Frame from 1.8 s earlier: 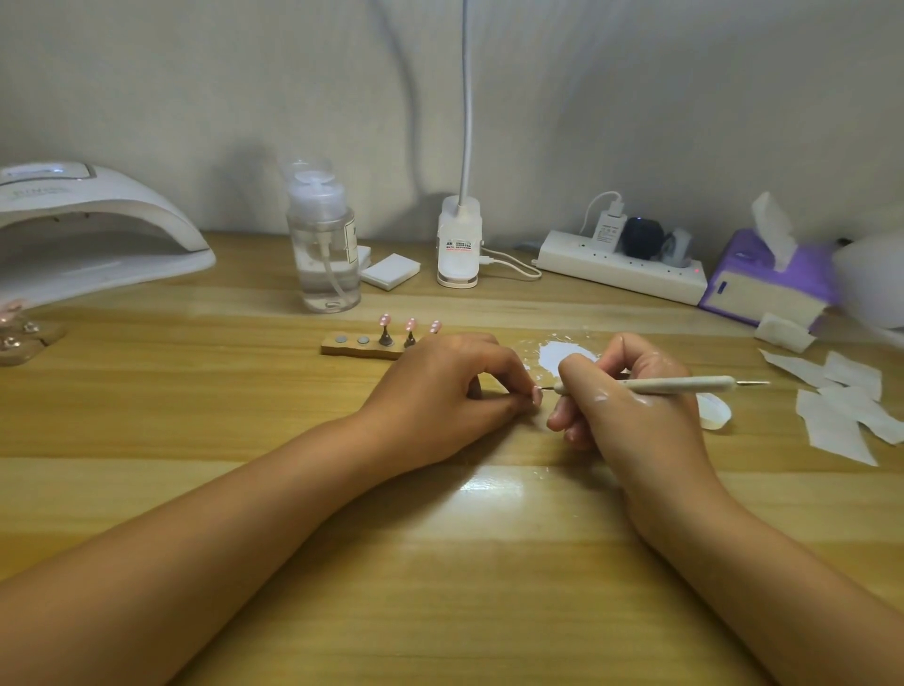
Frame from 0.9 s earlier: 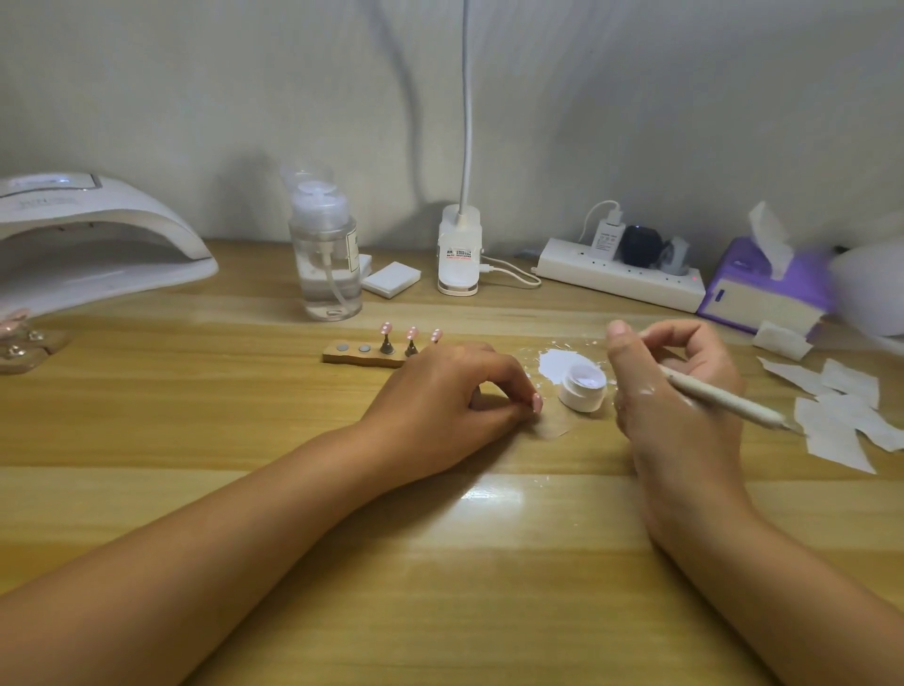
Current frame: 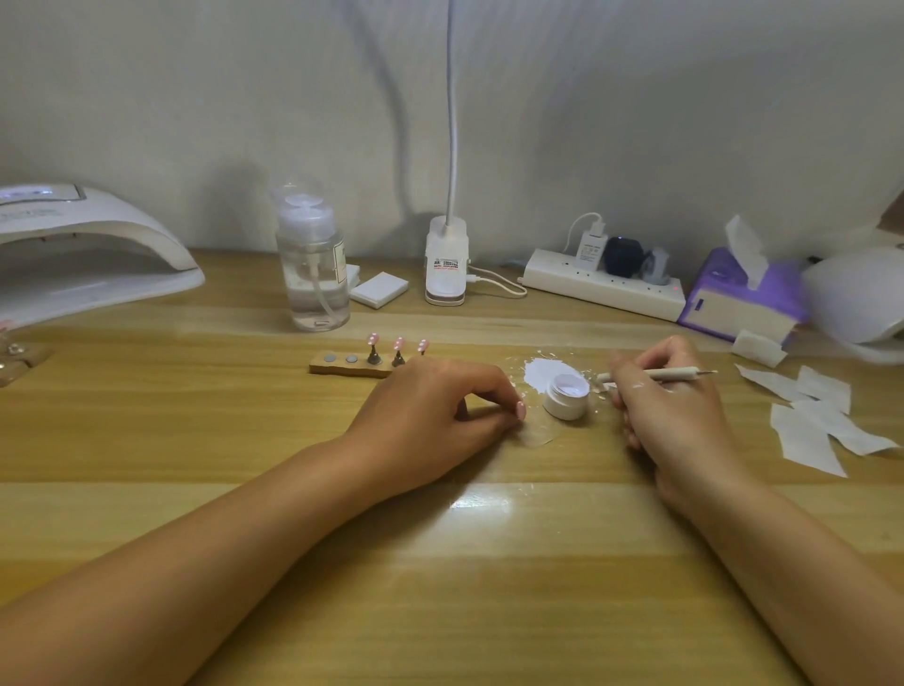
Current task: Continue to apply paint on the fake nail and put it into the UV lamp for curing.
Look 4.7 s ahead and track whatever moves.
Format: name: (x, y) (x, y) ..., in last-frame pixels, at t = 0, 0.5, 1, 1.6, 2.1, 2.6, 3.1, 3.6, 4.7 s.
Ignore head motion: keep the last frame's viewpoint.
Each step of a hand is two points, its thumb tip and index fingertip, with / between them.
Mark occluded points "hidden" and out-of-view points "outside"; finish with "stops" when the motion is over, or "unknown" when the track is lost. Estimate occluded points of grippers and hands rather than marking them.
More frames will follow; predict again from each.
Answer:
white dotting pen: (658, 375) (660, 379) (681, 380) (651, 381) (653, 382) (668, 410) (640, 407) stops
right hand: (611, 351)/(631, 370) (604, 370)/(627, 375) (630, 348)/(641, 355) (593, 368)/(607, 383) (591, 368)/(611, 385) (567, 365)/(598, 381) (547, 399)/(569, 415) (538, 399)/(561, 413) (541, 394)/(571, 417)

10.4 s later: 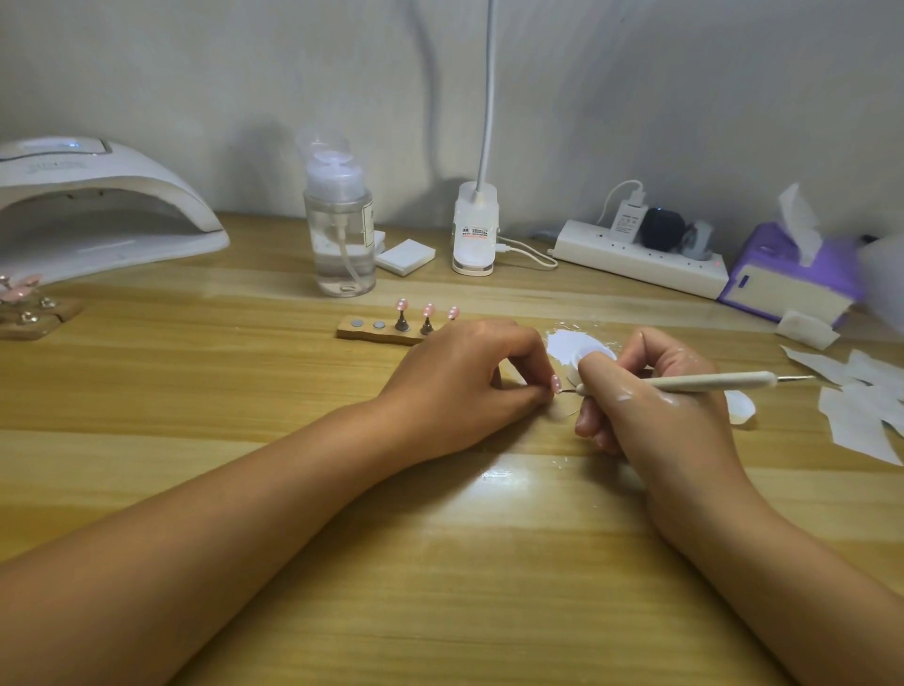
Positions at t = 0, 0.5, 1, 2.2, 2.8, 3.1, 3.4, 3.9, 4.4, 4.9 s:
white dotting pen: (688, 383) (690, 384) (731, 383) (721, 387) (720, 386) (722, 386) (721, 387) (723, 392) (721, 385) (713, 386)
pink fake nail on metal peg: (555, 385) (556, 386) (560, 385) (380, 309) (378, 311) (382, 314) (394, 318) stops
left hand: (545, 391)/(550, 393) (547, 391)/(552, 391) (548, 387)/(556, 381) (390, 312)/(386, 311) (388, 332)/(386, 310) (392, 330)/(400, 308) (401, 333)/(410, 311) (395, 333)/(409, 311) (403, 334)/(414, 315) (405, 330)/(411, 316)
right hand: (585, 375)/(618, 392) (583, 361)/(611, 384) (636, 332)/(659, 357) (628, 340)/(653, 367) (627, 340)/(648, 367) (626, 340)/(651, 367) (628, 339)/(655, 369) (626, 341)/(650, 373) (625, 311)/(635, 361) (621, 318)/(634, 365)

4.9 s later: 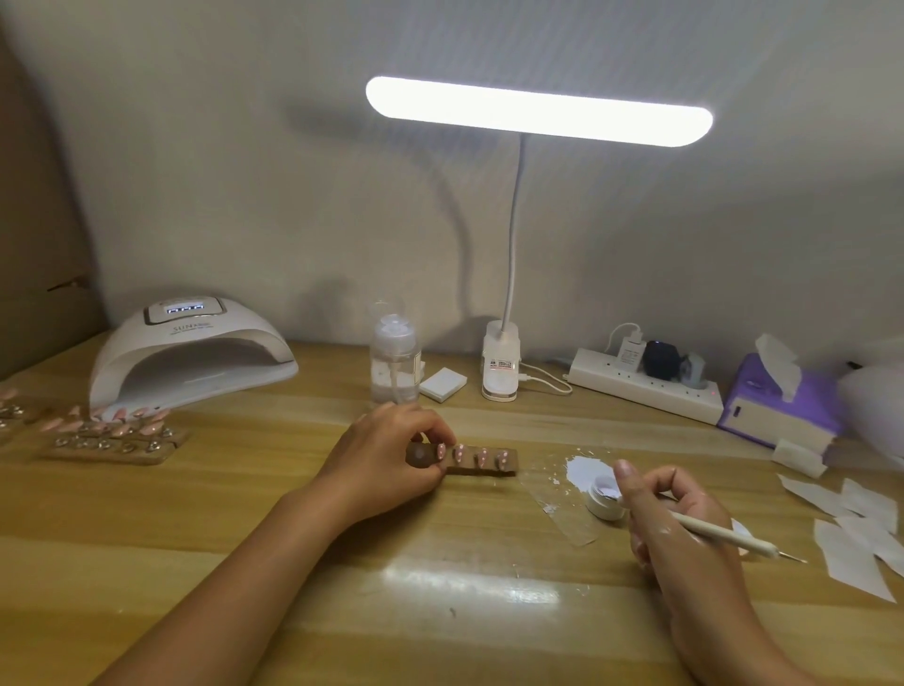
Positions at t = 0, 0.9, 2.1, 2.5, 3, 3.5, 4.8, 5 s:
white dotting pen: (702, 528) (765, 498) (716, 509) (712, 507) (698, 520) (710, 507) (750, 503) (750, 498)
pink fake nail on metal peg: (441, 453) (423, 443) stops
small white paint jar: (607, 499) (607, 499) (619, 483) (623, 489) (600, 467) (629, 492) (654, 497) (662, 496)
round white jar lid: (740, 533) (740, 533) (684, 508) (682, 512) (663, 524) (679, 506) (682, 501) (692, 499)
left hand: (447, 459)/(452, 447) (443, 445)/(422, 386) (637, 489)/(606, 460) (640, 504)/(614, 470) (625, 474)/(590, 460) (646, 520)/(623, 479) (672, 524)/(659, 484) (677, 521)/(660, 475)
right hand: (623, 466)/(638, 502) (723, 445)/(710, 453) (659, 532)/(689, 486) (653, 539)/(682, 490) (646, 549)/(666, 503) (650, 537)/(681, 491) (680, 500)/(675, 469) (690, 491)/(668, 458)

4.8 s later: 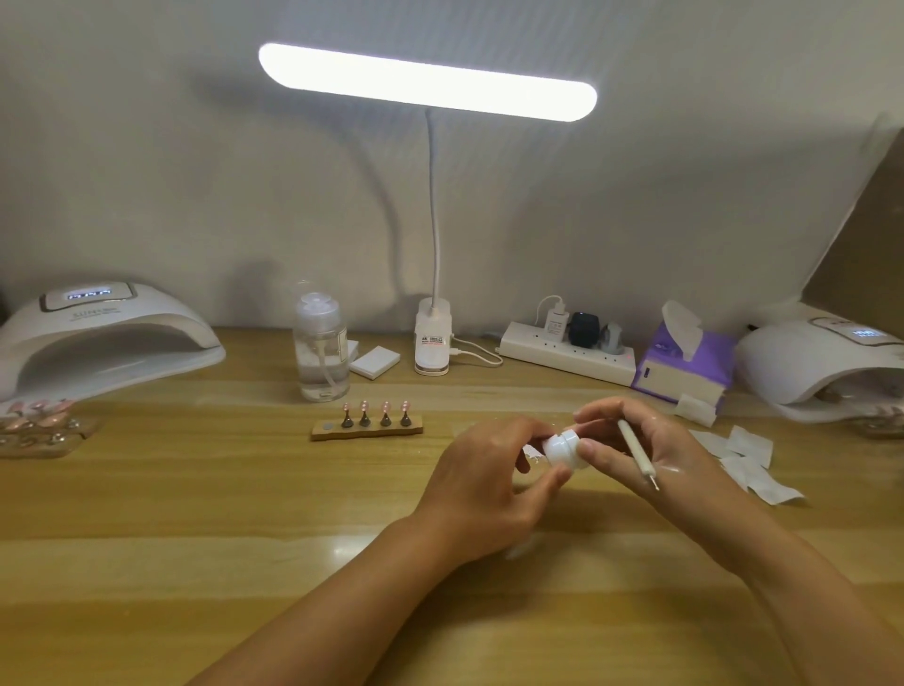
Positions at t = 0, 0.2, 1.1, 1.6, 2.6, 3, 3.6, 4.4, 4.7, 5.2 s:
white dotting pen: (634, 447) (630, 442) (630, 462) (633, 454) (631, 460) (643, 456) (640, 453) (555, 495) (542, 485) (542, 485)
small white paint jar: (557, 450) (562, 448) (557, 449) (560, 447) (558, 452) (556, 442) (488, 417) (488, 448) stops
round white jar lid: (572, 448) (576, 445) (572, 446) (574, 445) (569, 451) (568, 438) (498, 417) (488, 437) stops
left hand: (569, 472)/(561, 438) (573, 468)/(561, 429) (568, 470)/(566, 434) (570, 465)/(563, 419) (567, 471)/(561, 429) (569, 462)/(558, 419) (500, 420)/(485, 410) (500, 445)/(476, 425) (416, 385)/(408, 337) (321, 444)/(327, 397)
right hand: (576, 450)/(574, 423) (580, 440)/(567, 413) (578, 463)/(563, 436) (589, 428)/(569, 444) (578, 451)/(564, 441) (579, 447)/(562, 435) (600, 423)/(626, 421) (566, 495)/(551, 472) (549, 477)/(540, 448) (410, 412)/(430, 358)

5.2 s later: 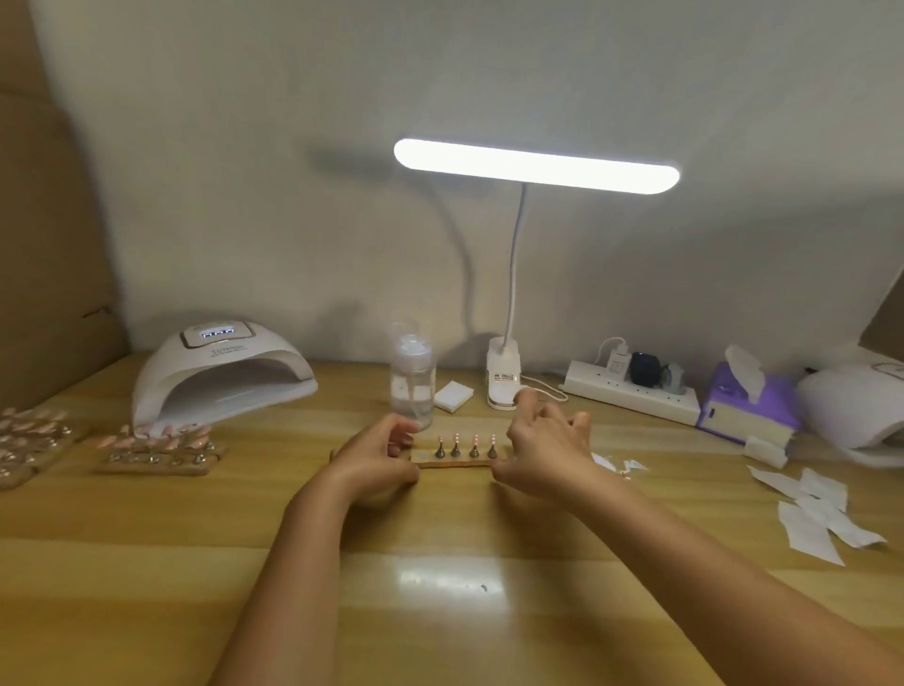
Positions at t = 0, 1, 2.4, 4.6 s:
pink fake nail on metal peg: (441, 448) (899, 474) hidden hidden
wooden nail holder strip with fake nails: (458, 458) outside outside hidden
left hand: (420, 473)/(422, 430) (846, 482)/(839, 442) (892, 470)/outside (874, 461)/outside
right hand: (499, 446)/(515, 396) outside outside (896, 375)/(899, 362)

